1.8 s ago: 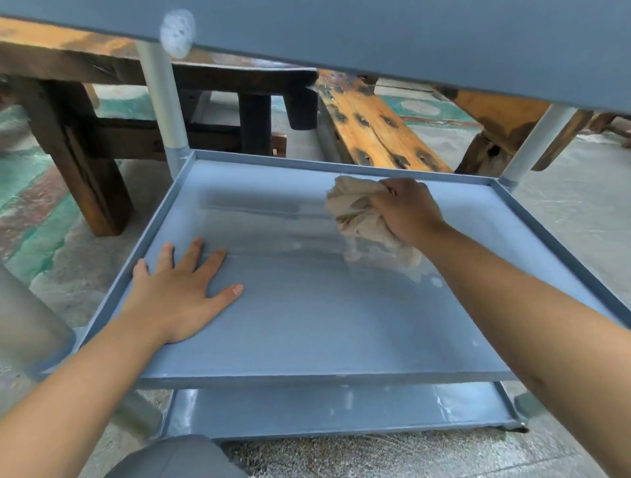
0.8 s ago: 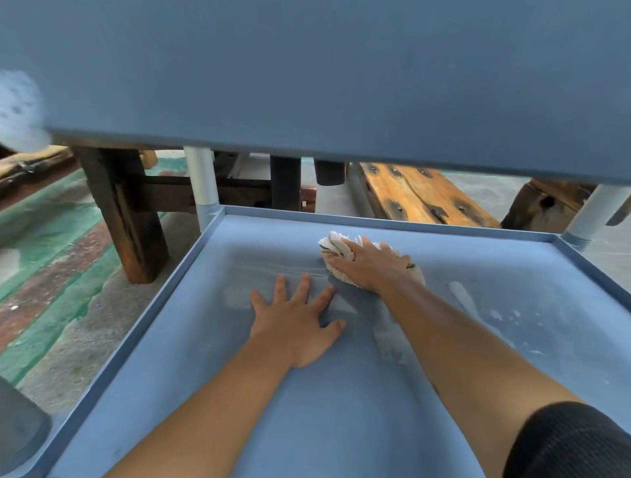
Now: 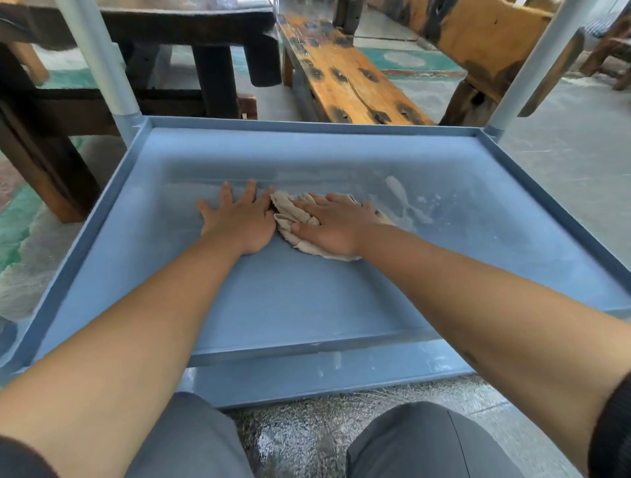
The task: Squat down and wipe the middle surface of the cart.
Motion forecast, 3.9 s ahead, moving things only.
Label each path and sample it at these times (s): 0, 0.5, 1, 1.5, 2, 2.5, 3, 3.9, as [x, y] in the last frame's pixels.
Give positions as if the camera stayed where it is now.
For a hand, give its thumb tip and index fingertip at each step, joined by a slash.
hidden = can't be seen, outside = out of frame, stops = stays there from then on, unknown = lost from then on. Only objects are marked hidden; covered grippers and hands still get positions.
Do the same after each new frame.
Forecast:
off-white cleaning rag: [323, 226] [335, 291] [354, 337] [378, 396] [320, 348] [503, 337] [434, 152] [376, 196]
right hand: [291, 223]/[294, 197] [303, 311]/[300, 256] [343, 374]/[316, 322] [366, 401]/[355, 397] [297, 350]/[277, 345] [507, 327]/[466, 326] [425, 166]/[430, 141] [361, 184]/[354, 170]

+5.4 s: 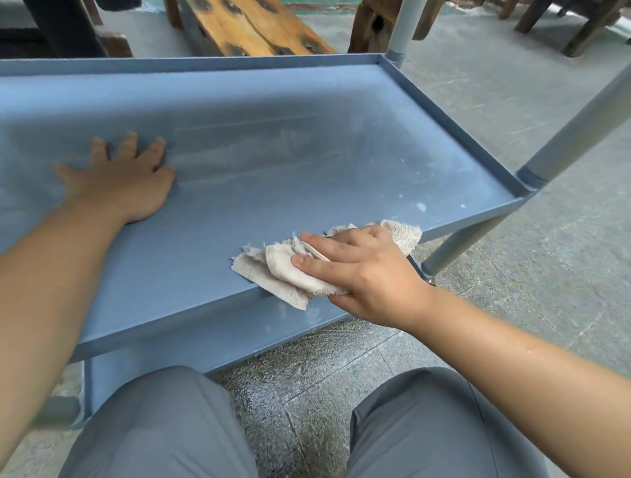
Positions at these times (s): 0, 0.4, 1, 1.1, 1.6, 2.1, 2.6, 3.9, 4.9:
off-white cleaning rag: [317, 264] [422, 246] [464, 136] [427, 125] [413, 125] [373, 113] [402, 194] [443, 181] [330, 224]
left hand: [167, 167]/[160, 140] [168, 167]/[160, 141] [168, 165]/[158, 147] [168, 168]/[160, 142] [350, 166]/[333, 136] [349, 161]/[323, 129] [341, 152]/[317, 128] [348, 156]/[319, 131] [76, 259]/[84, 237]
right hand: [329, 284]/[298, 259] [415, 252]/[391, 252] [451, 113]/[457, 95] [415, 125]/[419, 105] [402, 128]/[403, 110] [349, 95]/[345, 109] [381, 176]/[380, 186] [435, 196]/[427, 177] [328, 243]/[322, 224]

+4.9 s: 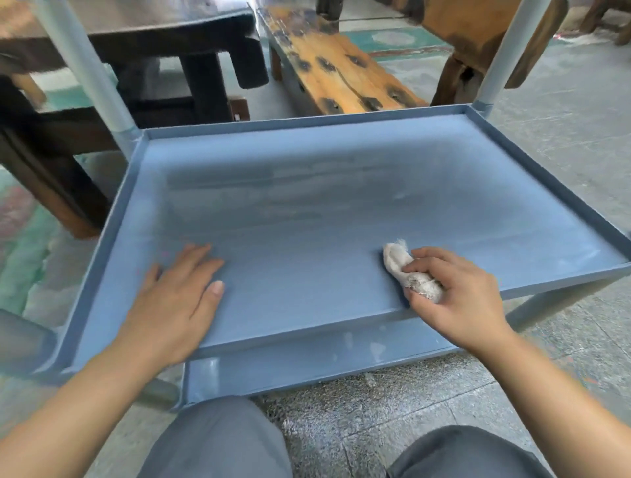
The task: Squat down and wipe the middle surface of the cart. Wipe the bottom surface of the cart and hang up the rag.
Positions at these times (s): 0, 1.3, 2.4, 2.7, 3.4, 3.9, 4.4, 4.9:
off-white cleaning rag: [412, 273] [262, 353] [248, 355] [253, 352] [247, 342] [262, 327] [289, 304] [326, 294]
left hand: [217, 282]/[216, 263] [238, 373]/[224, 359] [230, 342]/[226, 321] [245, 364]/[236, 339] [228, 367]/[209, 342] [243, 364]/[232, 335] [244, 365]/[231, 333] [277, 357]/[264, 326]
right hand: [410, 291]/[403, 272] [262, 334]/[251, 339] [272, 340]/[279, 330] [269, 353]/[270, 318] [220, 358]/[218, 329] [255, 352]/[235, 329] [268, 305]/[272, 282] [306, 313]/[299, 289]

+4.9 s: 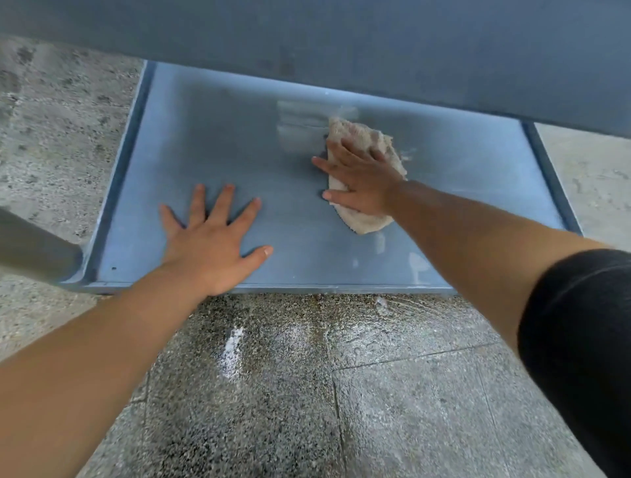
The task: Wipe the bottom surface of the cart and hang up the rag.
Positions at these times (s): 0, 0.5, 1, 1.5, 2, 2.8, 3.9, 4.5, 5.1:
off-white cleaning rag: [363, 174] [426, 194] [435, 215] [343, 240] [323, 259] [524, 266] [404, 267] [428, 279] [540, 230]
left hand: [270, 247]/[256, 198] [267, 247]/[254, 198] [270, 247]/[255, 200] [264, 241]/[255, 203] [259, 234]/[257, 204] [259, 240]/[253, 207] [271, 248]/[257, 207] stops
right hand: [326, 195]/[318, 159] [396, 169]/[422, 164] [400, 207]/[437, 183] [304, 245]/[320, 209] [323, 305]/[298, 266] [540, 277]/[531, 254] [371, 266]/[383, 246] [443, 302]/[417, 271] [495, 214]/[538, 207]

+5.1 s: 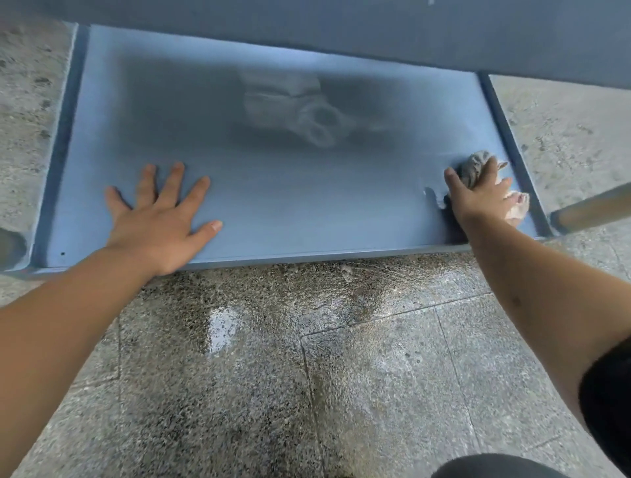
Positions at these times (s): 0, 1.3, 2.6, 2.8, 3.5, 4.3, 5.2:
off-white cleaning rag: [490, 185] [438, 120] [85, 236] [92, 256] [104, 308] hidden hidden
left hand: [217, 218]/[203, 176] [215, 216]/[203, 174] [102, 258]/[30, 200] [64, 239]/[31, 200] [38, 274]/[63, 252] unknown
right hand: [447, 173]/[490, 163] [405, 119]/[435, 114] [85, 268]/[42, 229] [116, 282]/[62, 249] [105, 319]/[46, 283] unknown

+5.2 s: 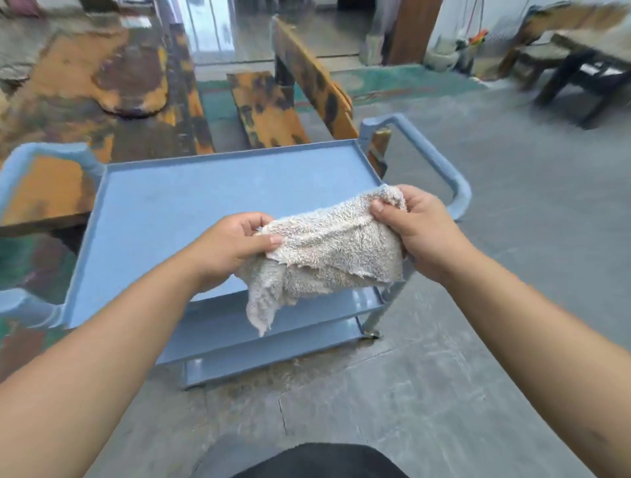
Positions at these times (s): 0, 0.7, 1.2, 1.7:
off-white cleaning rag: [327, 251] [448, 167] [431, 156] [425, 168]
left hand: [282, 247]/[280, 240] [413, 146]/[415, 147] [407, 138]/[411, 140] [405, 154]/[391, 146]
right hand: [369, 207]/[366, 203] [495, 129]/[495, 129] [461, 125]/[461, 132] [438, 157]/[441, 165]

